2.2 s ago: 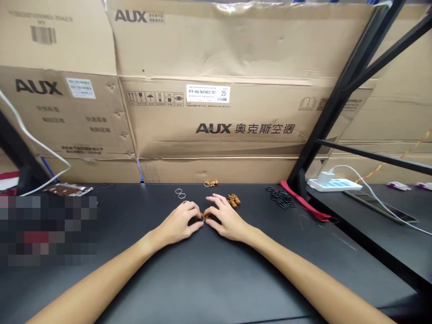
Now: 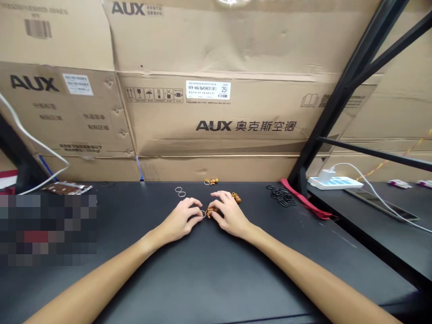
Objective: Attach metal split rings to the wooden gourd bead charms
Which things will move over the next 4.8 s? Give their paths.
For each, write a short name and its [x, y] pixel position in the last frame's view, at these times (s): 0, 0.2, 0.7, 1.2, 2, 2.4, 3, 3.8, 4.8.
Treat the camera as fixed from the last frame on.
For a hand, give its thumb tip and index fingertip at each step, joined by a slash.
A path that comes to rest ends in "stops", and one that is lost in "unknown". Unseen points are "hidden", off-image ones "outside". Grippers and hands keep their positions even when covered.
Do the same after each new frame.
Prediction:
wooden gourd bead charm: [210, 212] [208, 215] [210, 213] [216, 207] hidden hidden [232, 198] stops
metal split ring: [203, 214] [203, 214] [204, 214] [204, 216] [188, 201] stops
wooden gourd bead charm: [214, 181] [214, 181] [214, 181] [214, 181] [214, 181] [214, 181] [209, 211] [206, 216] [214, 218]
metal split ring: [207, 182] [207, 182] [207, 182] [207, 182] [207, 182] [207, 194] [208, 217] hidden [203, 218]
left hand: [201, 217]/[202, 221] [202, 219]/[203, 222] [201, 219]/[203, 221] [202, 218]/[202, 223] [187, 204]/[188, 205] [211, 195]/[212, 191] [203, 222]/[209, 221] [202, 222]/[203, 226] [200, 215]/[200, 222]
right hand: [212, 212]/[209, 210] [209, 215]/[206, 214] [211, 213]/[208, 211] [217, 205]/[215, 206] [222, 203]/[217, 202] [215, 204]/[212, 204] [214, 210]/[207, 203] [212, 213]/[212, 218] [208, 219]/[209, 221]

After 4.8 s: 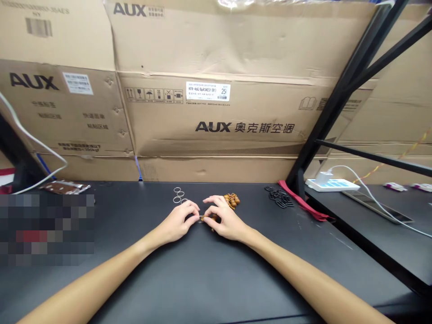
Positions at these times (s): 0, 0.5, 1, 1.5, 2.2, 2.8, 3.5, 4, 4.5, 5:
wooden gourd bead charm: [212, 218] [210, 218] [210, 215] [210, 215] [210, 217] [208, 217] [208, 214] [212, 210] [217, 205] [219, 200]
metal split ring: [201, 218] [201, 217] [201, 215] [202, 218] [199, 219] [200, 219] [202, 218] [202, 218] [189, 207] [189, 199]
left hand: [198, 215]/[198, 223] [199, 217]/[198, 223] [199, 218]/[198, 223] [199, 217]/[201, 222] [199, 225]/[197, 221] [199, 222]/[199, 224] [199, 221]/[200, 225] [199, 221]/[200, 225] [188, 207]/[187, 199] [189, 204]/[189, 194]
right hand: [206, 219]/[207, 221] [209, 215]/[209, 218] [207, 218]/[210, 221] [212, 213]/[213, 219] [209, 218]/[211, 222] [208, 218]/[210, 222] [210, 213]/[211, 217] [212, 210]/[213, 214] [212, 209]/[215, 200] [215, 202]/[215, 193]

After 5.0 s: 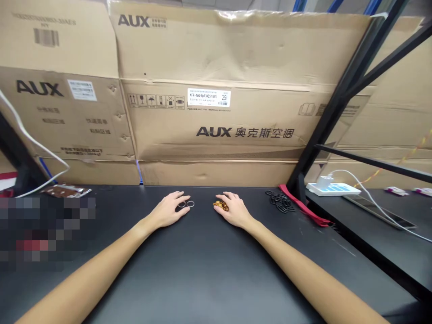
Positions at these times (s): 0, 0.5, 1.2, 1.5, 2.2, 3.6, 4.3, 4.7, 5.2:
metal split ring: [182, 204] [176, 205] [168, 205] stops
wooden gourd bead charm: [220, 204] [223, 201] [223, 200] [223, 200] [223, 200] [223, 200] [218, 207] [216, 211] [217, 216]
metal split ring: [190, 203] [184, 204] [175, 206] [175, 206] [175, 206] [184, 208] [199, 215] [202, 220] [198, 223]
left hand: [190, 209]/[190, 198] [186, 210]/[187, 200] [204, 234]/[204, 214] [203, 233]/[204, 214] [203, 234]/[204, 215] [203, 234]/[203, 216] [203, 231]/[206, 220] [200, 229]/[203, 227] [198, 224]/[196, 230]
right hand: [216, 207]/[216, 197] [222, 204]/[218, 197] [204, 229]/[203, 209] [204, 229]/[203, 210] [204, 229]/[203, 210] [210, 217]/[209, 206] [220, 210]/[212, 205] [219, 215]/[215, 213] [214, 216]/[214, 217]

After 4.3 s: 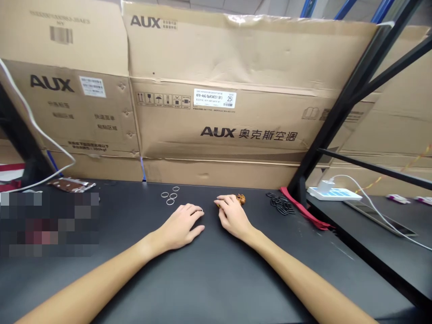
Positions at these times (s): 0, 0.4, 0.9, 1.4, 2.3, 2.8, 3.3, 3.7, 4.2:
wooden gourd bead charm: [220, 206] [217, 210] [218, 214] [217, 215] [214, 217] stops
left hand: [204, 228]/[207, 217] [201, 226]/[204, 224] [199, 221]/[198, 227] [198, 217]/[197, 224] [201, 217]/[200, 225] [200, 213]/[198, 223] [204, 219]/[203, 225] [203, 217]/[202, 224] [205, 221]/[206, 226]
right hand: [222, 209]/[213, 204] [220, 213]/[216, 212] [215, 214]/[215, 215] [214, 214]/[213, 218] [209, 218]/[209, 222] [208, 220]/[210, 225] [209, 220]/[205, 221] [208, 221]/[206, 223] [208, 222]/[209, 224]

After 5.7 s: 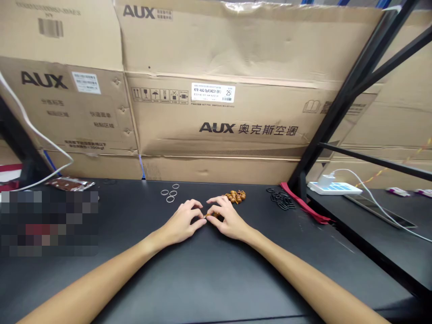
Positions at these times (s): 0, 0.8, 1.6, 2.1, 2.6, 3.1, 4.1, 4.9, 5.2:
wooden gourd bead charm: [213, 215] [210, 215] [210, 214] [209, 214] [210, 216] [211, 213] [208, 182] stops
metal split ring: [205, 217] [204, 216] [205, 216] [204, 216] hidden hidden [201, 182] stops
left hand: [204, 220]/[203, 224] [204, 219]/[204, 224] [204, 220]/[204, 224] [203, 219]/[203, 224] [204, 216]/[203, 220] [202, 218]/[201, 219] [201, 219]/[201, 207] [207, 238]/[211, 231] [204, 222]/[205, 219]
right hand: [209, 217]/[210, 219] [209, 215]/[209, 218] [211, 214]/[211, 217] [209, 215]/[209, 218] [210, 215]/[212, 219] [210, 214]/[211, 211] [209, 220]/[207, 205] [217, 211]/[209, 205] [217, 211]/[210, 207]

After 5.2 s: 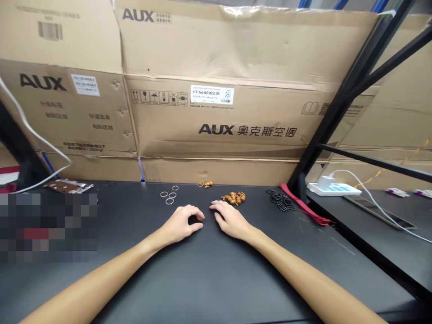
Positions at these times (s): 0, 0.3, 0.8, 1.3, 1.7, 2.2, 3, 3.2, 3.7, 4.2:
wooden gourd bead charm: [230, 198] [230, 198] [226, 198] [214, 207] [210, 210] [209, 210] [207, 213] [207, 212] [207, 212] [207, 216]
metal split ring: [169, 201] [169, 201] [184, 204] [199, 207] [203, 208] [201, 220] [198, 214] [198, 214] [197, 214] [200, 217]
left hand: [203, 224]/[204, 221] [197, 216]/[193, 205] [196, 215]/[192, 205] [194, 214]/[198, 209] [193, 214]/[202, 211] [198, 220]/[203, 220] [199, 212]/[198, 217] [199, 213]/[199, 216] [196, 214]/[195, 219] [199, 213]/[198, 221]
right hand: [217, 213]/[210, 209] [216, 213]/[211, 208] [230, 201]/[228, 199] [218, 211]/[211, 209] [215, 213]/[209, 214] [215, 214]/[209, 214] [212, 216]/[210, 216] [212, 216]/[209, 216] [211, 216]/[209, 216] [209, 220]/[207, 218]

